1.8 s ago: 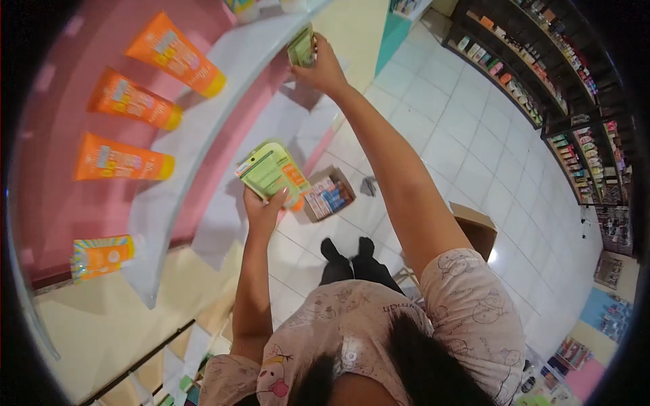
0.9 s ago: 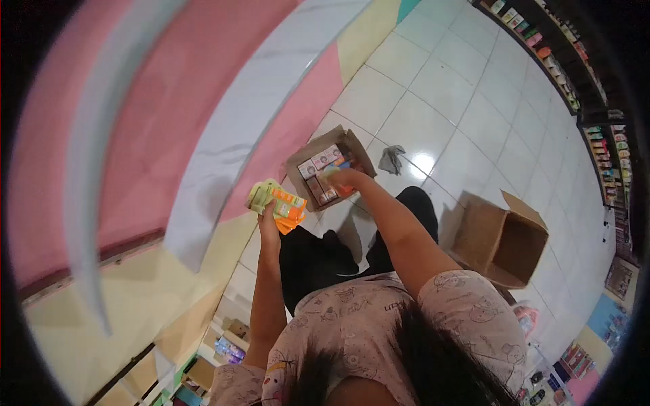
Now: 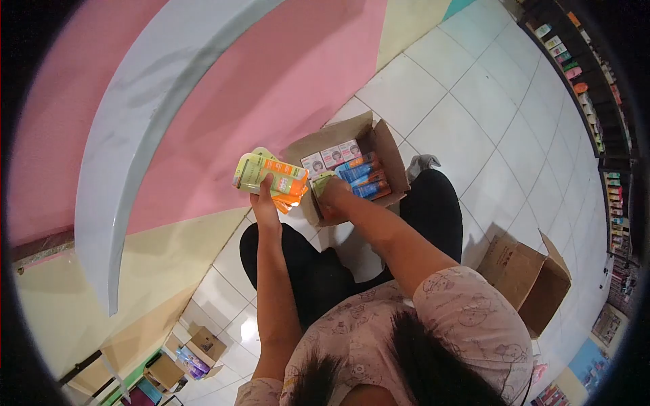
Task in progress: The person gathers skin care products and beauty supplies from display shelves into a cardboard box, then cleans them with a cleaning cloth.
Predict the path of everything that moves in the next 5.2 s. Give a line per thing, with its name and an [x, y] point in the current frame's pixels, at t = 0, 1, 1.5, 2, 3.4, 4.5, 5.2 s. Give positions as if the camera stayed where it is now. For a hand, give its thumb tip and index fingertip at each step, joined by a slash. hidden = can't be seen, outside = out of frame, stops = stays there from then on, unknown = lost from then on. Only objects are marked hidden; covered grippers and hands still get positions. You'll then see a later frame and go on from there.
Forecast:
green and orange sachet pack: [323, 190] [330, 202] [340, 202] stops
stack of green and orange sachets: [271, 179] [282, 182] [282, 182] [279, 178] [336, 193] stops
green and orange sachet bundle: hidden hidden hidden [309, 159] [370, 168] [370, 177] [370, 177]
left hand: [267, 174]/[264, 167] [278, 178]/[276, 171] [284, 176]/[274, 169] [289, 174]/[276, 168] [297, 174]/[296, 169] [319, 253]/[325, 241] unknown
right hand: [325, 208]/[328, 190] [343, 198]/[340, 193] [330, 181]/[328, 169] [323, 176]/[318, 158] [371, 173]/[371, 167] [441, 155]/[437, 157] unknown

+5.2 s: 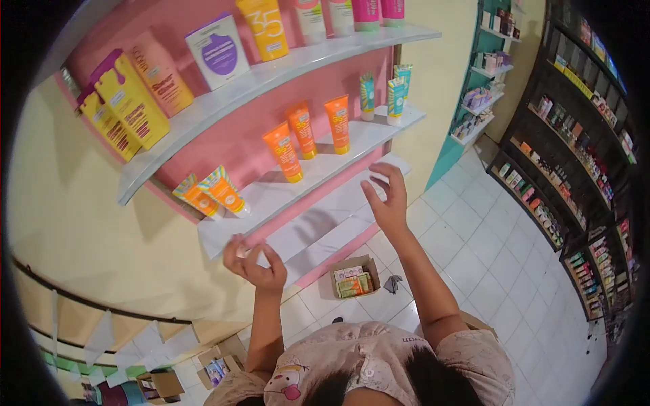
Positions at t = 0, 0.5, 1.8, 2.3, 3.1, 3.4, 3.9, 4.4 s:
orange tube with yellow cap: [283, 152] [283, 152] [282, 131] [323, 262] [330, 272] stops
orange tube with yellow cap: [302, 130] [302, 130] [292, 121] [390, 225] [348, 277] [340, 279] stops
orange tube with yellow cap: [338, 124] [338, 124] [314, 121] [409, 223] [353, 273] [341, 273] stops
striped orange tube with white cap: [223, 191] [223, 191] [298, 167] [310, 273] [326, 275] stops
striped orange tube with white cap: [198, 198] [198, 198] [283, 158] [296, 273] [321, 275] stops
left hand: [264, 245]/[258, 240] [238, 211]/[178, 206] [312, 174]/[293, 149] [299, 277]/[318, 269] [323, 271]/[327, 266] stops
right hand: [366, 183]/[372, 170] [309, 167]/[358, 116] [301, 142]/[302, 122] [399, 228]/[390, 220] [347, 276]/[349, 277] [338, 278]/[343, 277] stops

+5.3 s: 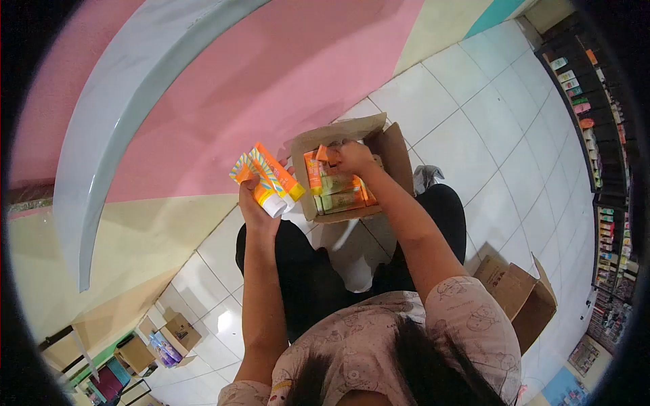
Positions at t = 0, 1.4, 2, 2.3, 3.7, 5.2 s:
orange tube with yellow cap: [328, 155] [343, 161] [340, 157] hidden hidden hidden
right hand: [333, 172]/[341, 157] [351, 164]/[346, 148] [351, 162]/[355, 154] [331, 167]/[335, 150] [329, 165]/[327, 150] [310, 166]/[312, 169]

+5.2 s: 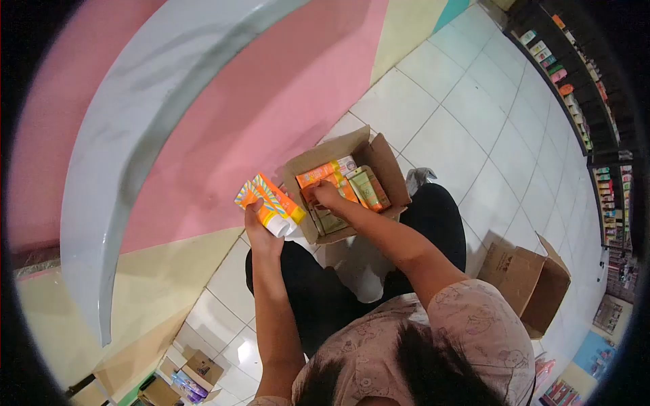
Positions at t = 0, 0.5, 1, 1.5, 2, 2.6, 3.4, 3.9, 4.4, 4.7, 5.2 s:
orange tube with yellow cap: [282, 199] [304, 189] [311, 185] [319, 177] stops
striped orange tube with white cap: [273, 205] [277, 202] [273, 202] [295, 195] [356, 151] [362, 156] stops
striped orange tube with white cap: [262, 210] [265, 208] [262, 209] [278, 201] [283, 202] [302, 199] [353, 156] [355, 155] [342, 178] [328, 189] [326, 189]
left hand: [259, 201]/[268, 184] [262, 198]/[272, 186] [258, 198]/[273, 190] [283, 193]/[293, 185] [293, 199]/[291, 192] [309, 199]/[304, 193] [325, 207]/[319, 199] [323, 207]/[317, 200] [312, 200]/[308, 197] stops
right hand: [305, 189]/[307, 191] [303, 182]/[309, 184] [325, 184]/[318, 171] [300, 195]/[296, 186] [358, 154]/[360, 147] [319, 195]/[320, 180] [360, 152]/[363, 140] [360, 148]/[363, 142] [357, 165]/[361, 165] [345, 183]/[351, 175] [341, 204]/[331, 191]

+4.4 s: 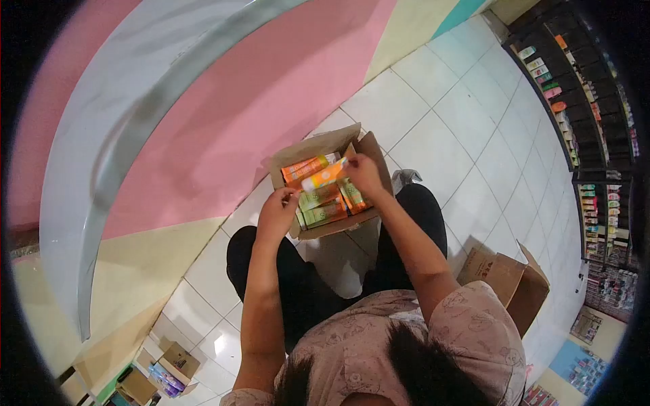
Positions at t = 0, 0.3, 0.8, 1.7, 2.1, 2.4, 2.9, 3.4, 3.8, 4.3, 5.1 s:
striped orange tube with white cap: [328, 175] [312, 184] [311, 185] hidden hidden hidden hidden hidden hidden hidden hidden
left hand: [297, 195]/[293, 192] [297, 195]/[294, 193] [299, 196]/[296, 193] [294, 214]/[295, 204] unknown
right hand: [345, 163]/[349, 163] [330, 179]/[337, 172] [325, 200]/[316, 187] [379, 158]/[386, 158] unknown

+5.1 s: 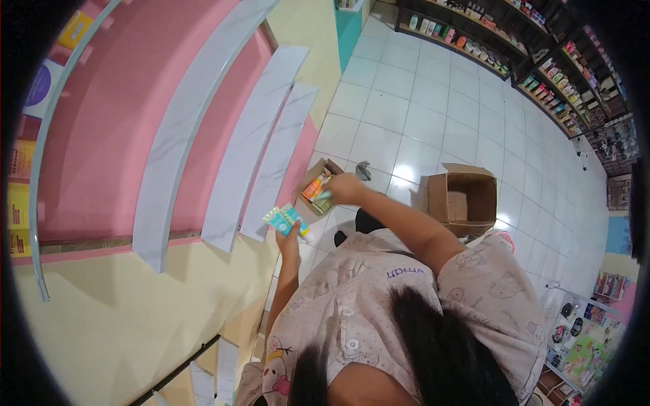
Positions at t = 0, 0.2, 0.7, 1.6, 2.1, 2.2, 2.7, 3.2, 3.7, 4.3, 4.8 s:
striped teal tube with white cap: [278, 221] [301, 206] [298, 231] [298, 203] [323, 203] [324, 205] [323, 203] [323, 203] [323, 203] [323, 203] hidden
striped teal tube with white cap: [324, 196] [342, 167] [334, 194] hidden hidden hidden hidden [327, 206] [327, 206] [327, 206] hidden
striped teal tube with white cap: [295, 218] [319, 210] [311, 230] [306, 198] [298, 201] [299, 199] [304, 196] [320, 198] [318, 198] [313, 194] hidden
left hand: [299, 221]/[289, 214] [320, 210]/[308, 201] [309, 227]/[305, 224] [303, 198]/[299, 197] [296, 199]/[297, 199] [299, 198]/[298, 199] [306, 195]/[302, 196] [305, 197]/[298, 196] [306, 195]/[302, 194] [311, 202]/[309, 199] [272, 176]/[275, 169]
right hand: [331, 199]/[325, 193] [336, 178]/[336, 167] [337, 198]/[338, 185] [314, 194]/[314, 193] [330, 203]/[323, 199] [331, 202]/[325, 200] [324, 199]/[323, 199] [324, 195]/[322, 192] [325, 192]/[323, 190] [329, 178]/[330, 174] [328, 90]/[324, 90]

